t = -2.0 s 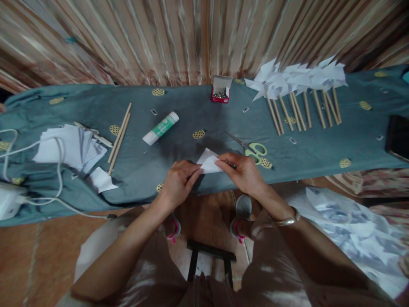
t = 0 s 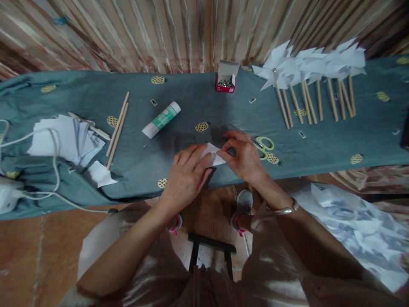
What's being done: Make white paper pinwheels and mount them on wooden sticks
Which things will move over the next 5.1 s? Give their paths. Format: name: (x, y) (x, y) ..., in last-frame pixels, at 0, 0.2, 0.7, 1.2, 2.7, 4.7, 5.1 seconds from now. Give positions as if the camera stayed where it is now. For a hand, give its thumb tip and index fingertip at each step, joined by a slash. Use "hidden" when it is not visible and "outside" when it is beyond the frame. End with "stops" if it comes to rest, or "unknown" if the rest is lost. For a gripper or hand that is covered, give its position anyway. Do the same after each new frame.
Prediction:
left hand: (210, 169)/(212, 156) (220, 182)/(223, 160) (221, 186)/(223, 161) (219, 186)/(222, 162) (190, 187)/(190, 177) (201, 155)/(193, 131) (200, 161)/(208, 154)
right hand: (218, 150)/(221, 154) (220, 151)/(221, 154) (219, 150)/(221, 154) (219, 157)/(222, 148) (243, 153)/(235, 147) (225, 175)/(215, 175) (236, 171)/(226, 170)

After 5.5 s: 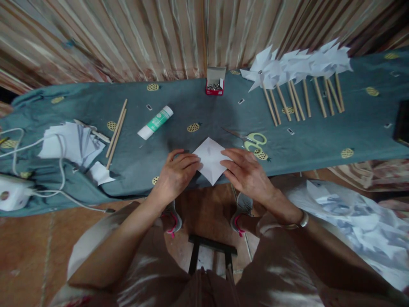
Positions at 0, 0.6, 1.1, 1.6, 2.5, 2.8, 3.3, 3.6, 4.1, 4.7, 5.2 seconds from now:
white paper square: (210, 160) (209, 155) (208, 155) (207, 150) (211, 150) (211, 151) (210, 155) (206, 155) (202, 157) (208, 155) (208, 155)
left hand: (198, 168)/(204, 167) (198, 162)/(200, 162) (197, 158)/(198, 154) (218, 183)/(221, 161) (219, 185)/(217, 160) (215, 184)/(216, 161) (195, 185)/(197, 163) (191, 185)/(195, 164) (186, 186)/(191, 167) (185, 184)/(189, 169) (193, 172)/(191, 155)
right hand: (226, 170)/(219, 167) (220, 154)/(220, 158) (220, 152)/(220, 153) (220, 152)/(220, 152) (217, 157)/(220, 148) (220, 158)/(220, 148) (234, 158)/(228, 149) (218, 162)/(209, 152) (213, 158)/(201, 146) (230, 156)/(231, 142) (220, 160)/(219, 151)

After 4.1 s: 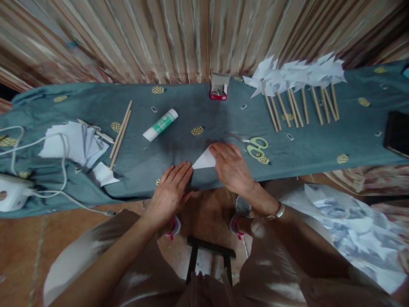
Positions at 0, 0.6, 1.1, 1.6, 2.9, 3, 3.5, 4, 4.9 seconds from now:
white paper square: (206, 159) (212, 158) (212, 157) (207, 150) (179, 113) (178, 112) (195, 123) stops
scissors with light green handles: (249, 142) (249, 142) (249, 142) (249, 142) (233, 154) (230, 161) (219, 167) (217, 167) (215, 167)
left hand: (189, 188)/(195, 169) (189, 185)/(193, 171) (198, 174)/(195, 157) (200, 151)/(197, 148) (161, 115)/(163, 119) (160, 116)/(161, 119) (180, 123)/(178, 126) (182, 124)/(179, 128) (182, 126)/(179, 128)
right hand: (217, 161)/(205, 149) (234, 159)/(234, 146) (224, 162)/(222, 153) (226, 157)/(222, 158) (228, 160)/(219, 152) (225, 164)/(212, 159) (216, 180)/(202, 176) (212, 178)/(202, 176) (210, 181)/(203, 177)

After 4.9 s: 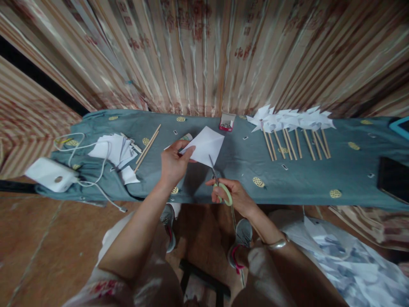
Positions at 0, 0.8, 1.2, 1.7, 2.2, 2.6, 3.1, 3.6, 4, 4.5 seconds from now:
white paper square: (206, 147) (209, 149) (209, 149) (211, 150) (212, 151) (212, 151) (212, 151) (209, 148) (212, 156) (219, 174)
scissors with light green handles: (217, 181) (218, 180) (218, 180) (219, 180) (219, 179) (220, 180) (220, 179) (220, 182) (254, 163) (244, 167)
left hand: (196, 147)/(194, 148) (201, 150)/(197, 151) (199, 151)/(197, 151) (206, 151)/(198, 154) (207, 152)/(200, 155) (206, 152)/(200, 155) (205, 152)/(199, 155) (200, 151)/(197, 153) (204, 157)/(200, 155) (214, 170)/(210, 164)
right hand: (211, 189)/(206, 188) (211, 187)/(208, 187) (210, 189)/(209, 187) (211, 187)/(209, 187) (211, 187)/(210, 187) (211, 188)/(211, 188) (210, 188)/(211, 188) (213, 188)/(213, 193) (241, 168)/(241, 165) (232, 178)/(235, 169)

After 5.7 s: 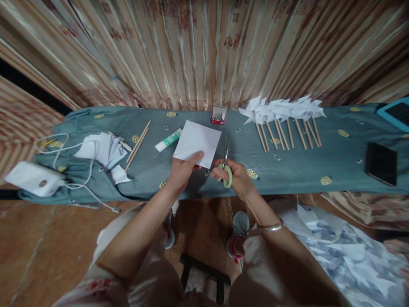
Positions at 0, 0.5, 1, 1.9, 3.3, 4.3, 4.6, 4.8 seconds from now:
scissors with light green handles: (225, 164) (213, 183) (213, 180) (213, 180) (214, 180) stops
left hand: (205, 152)/(200, 148) (199, 149)/(194, 142) (202, 149)/(196, 142) (201, 150)/(195, 142) (202, 149)/(195, 142) (202, 149)/(195, 143) (202, 149)/(196, 142) (203, 151)/(197, 146)
right hand: (211, 170)/(214, 166) (206, 193)/(204, 190) (205, 193)/(205, 188) stops

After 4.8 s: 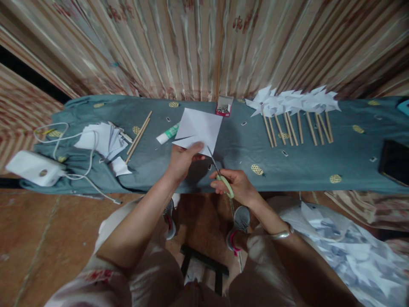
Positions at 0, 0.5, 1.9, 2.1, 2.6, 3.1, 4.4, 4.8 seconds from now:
white paper square: (199, 131) (204, 136) (207, 139) (209, 140) (209, 140) (209, 140) (221, 151) (231, 160)
scissors with light green handles: (219, 173) (219, 173) (221, 172) (221, 171) (221, 171) (221, 171) (268, 145) (259, 141)
left hand: (206, 144)/(200, 139) (211, 151)/(204, 142) (213, 154)/(209, 151) (214, 155)/(210, 151) (215, 155)/(210, 151) (215, 155)/(211, 153) (212, 162)/(211, 161) (222, 163)/(219, 166)
right hand: (208, 185)/(211, 182) (209, 184)/(211, 182) (211, 183)/(214, 182) (211, 183)/(214, 180) (211, 183)/(214, 180) (210, 183)/(215, 181) (256, 150)/(250, 145) (235, 148)/(243, 143)

